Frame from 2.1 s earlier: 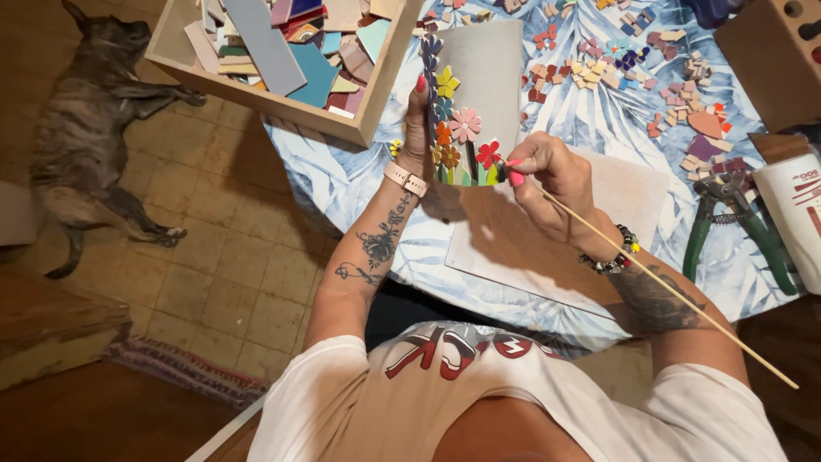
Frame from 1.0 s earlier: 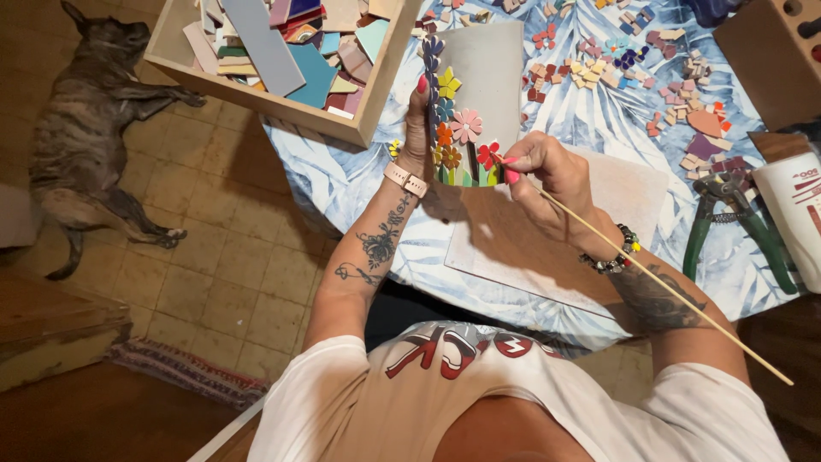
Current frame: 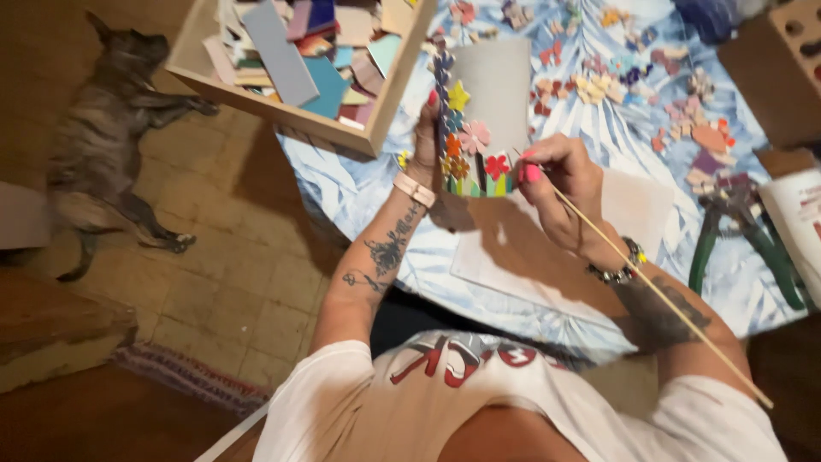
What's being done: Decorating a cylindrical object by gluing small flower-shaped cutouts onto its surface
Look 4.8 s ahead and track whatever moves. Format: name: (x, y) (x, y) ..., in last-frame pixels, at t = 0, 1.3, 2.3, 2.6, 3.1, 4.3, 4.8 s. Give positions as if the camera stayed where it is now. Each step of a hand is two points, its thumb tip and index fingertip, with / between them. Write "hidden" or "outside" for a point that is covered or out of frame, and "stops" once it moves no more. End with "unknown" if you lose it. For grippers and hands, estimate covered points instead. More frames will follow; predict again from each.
long wooden skewer: (644, 278) (719, 195) (702, 36) (702, 39) (696, 14) (711, 31) (716, 47)
left hand: (431, 92)/(472, 85) (424, 93)/(459, 74) (426, 95)/(494, 85) (426, 93)/(480, 79) (428, 93)/(491, 82) stops
right hand: (533, 165)/(529, 160) (595, 131)/(610, 116) (647, 97)/(617, 101) (614, 117)/(591, 103) (617, 114)/(604, 104) (614, 126)/(632, 135) (627, 111)/(614, 105)

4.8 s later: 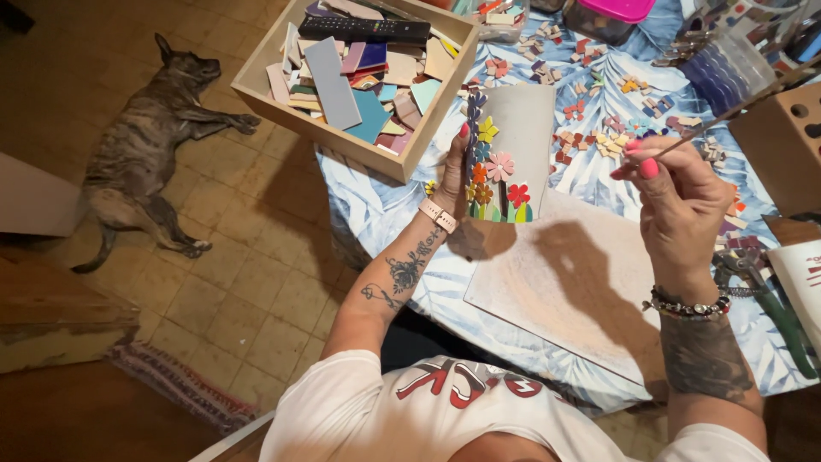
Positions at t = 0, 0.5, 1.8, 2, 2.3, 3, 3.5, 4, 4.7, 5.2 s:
long wooden skewer: (725, 117) (714, 81) (706, 169) (681, 168) (686, 161) (684, 181) (687, 175) (685, 171) (683, 179) (684, 180)
right hand: (645, 163)/(634, 158) (629, 170)/(655, 131) (624, 189)/(596, 184) (608, 182)/(596, 177) (586, 187)/(577, 181) (572, 195)/(554, 192) (572, 193)/(557, 191) (578, 198)/(564, 200) stops

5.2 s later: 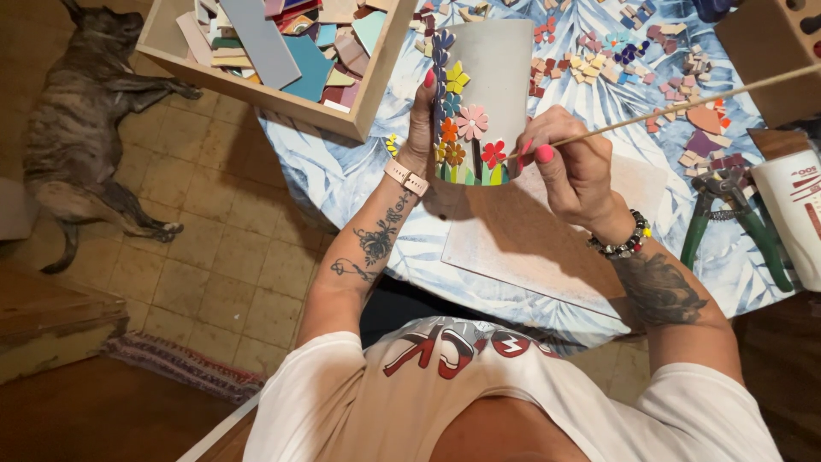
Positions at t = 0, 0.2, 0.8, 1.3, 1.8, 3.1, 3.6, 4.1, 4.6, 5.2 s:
grey cylinder with mosaic flowers: (481, 101) (480, 101) (481, 102) (481, 103) (481, 105) (481, 106) (483, 107) (486, 109) (457, 86) (459, 80)
long wooden skewer: (667, 112) (667, 104) (664, 109) (661, 111) (661, 117) (670, 117) (663, 135) (665, 139) (703, 22) (706, 44)
left hand: (430, 80)/(483, 68) (425, 88)/(483, 68) (423, 89)/(477, 67) (427, 83)/(477, 70) (428, 82)/(474, 71) (428, 83)/(473, 72) (431, 83)/(488, 71) (433, 86)/(487, 74) (402, 77)/(440, 65) (376, 77)/(394, 52)
right hand: (543, 148)/(528, 151) (554, 139)/(540, 143) (549, 140)/(538, 142) (550, 138)/(534, 140) (549, 143)/(537, 144) (555, 135)/(540, 136) (549, 141)/(533, 137) (545, 146)/(529, 146) (648, 106)/(623, 124) (664, 62)/(638, 81)

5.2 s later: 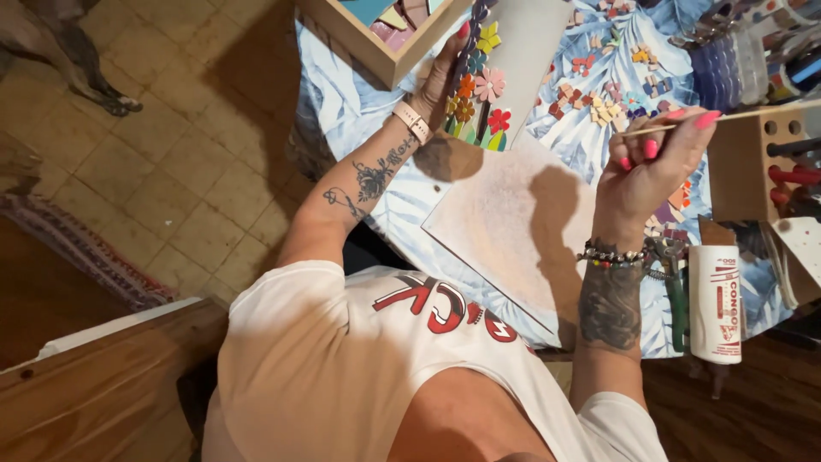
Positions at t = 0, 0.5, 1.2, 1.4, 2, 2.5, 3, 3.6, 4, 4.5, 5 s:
grey cylinder with mosaic flowers: (505, 71) (510, 77) (512, 76) (513, 79) (513, 83) (508, 84) (509, 89) (510, 92) stops
long wooden skewer: (731, 117) (556, 241) (666, 227) (591, 252) (549, 208) (628, 199) (580, 275) (575, 272) (571, 276) (567, 274) (564, 273)
left hand: (434, 33)/(458, 18) (452, 43)/(484, 37) (464, 42)/(502, 45) (462, 48)/(475, 58) (467, 40)/(504, 39) (464, 43)/(496, 44) (464, 46)/(492, 43) (468, 51)/(489, 53) (467, 51)/(491, 49) (473, 47)/(503, 52) (471, 49)/(498, 52)
right hand: (695, 118)/(666, 127) (541, 164)/(538, 145) (596, 135)/(634, 152) (525, 186)/(543, 195) (518, 168)/(538, 182) (589, 150)/(602, 173) (527, 173)/(530, 164) (525, 175)/(521, 178) stops

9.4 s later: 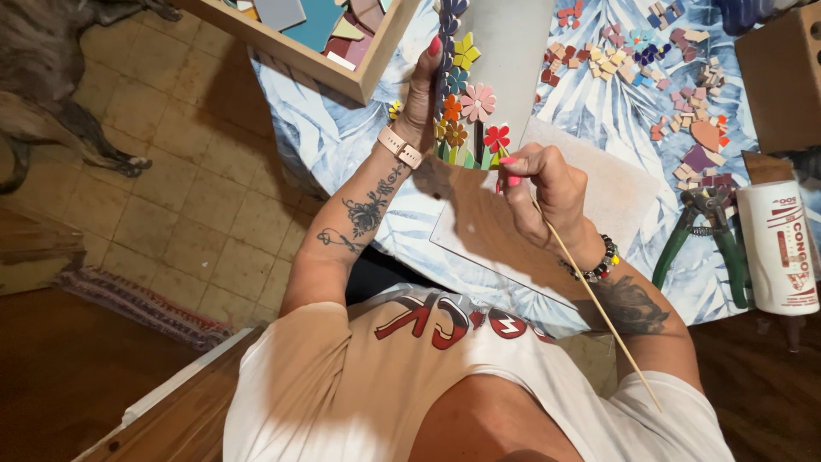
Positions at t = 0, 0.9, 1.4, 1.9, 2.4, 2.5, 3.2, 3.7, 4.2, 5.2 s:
grey cylinder with mosaic flowers: (491, 83) (492, 69) stops
long wooden skewer: (581, 278) (656, 159) (690, 207) (691, 215) (689, 226) (689, 201) (717, 99) (683, 185) (681, 196) (682, 231)
left hand: (436, 47)/(476, 46) (431, 44)/(452, 38) (432, 45)/(455, 43) (434, 45)/(462, 45) (435, 47)/(463, 59) (436, 48)/(463, 52) (429, 44)/(454, 34) (430, 45)/(463, 27) (432, 47)/(463, 31) (435, 44)/(470, 29)
right hand: (519, 172)/(514, 171) (568, 151)/(550, 141) (540, 151)/(530, 141) (537, 154)/(530, 144) (533, 157)/(524, 148) (543, 153)/(532, 148) (656, 148)/(600, 178) (551, 150)/(536, 142) (551, 151)/(538, 147) (538, 165)/(524, 159)

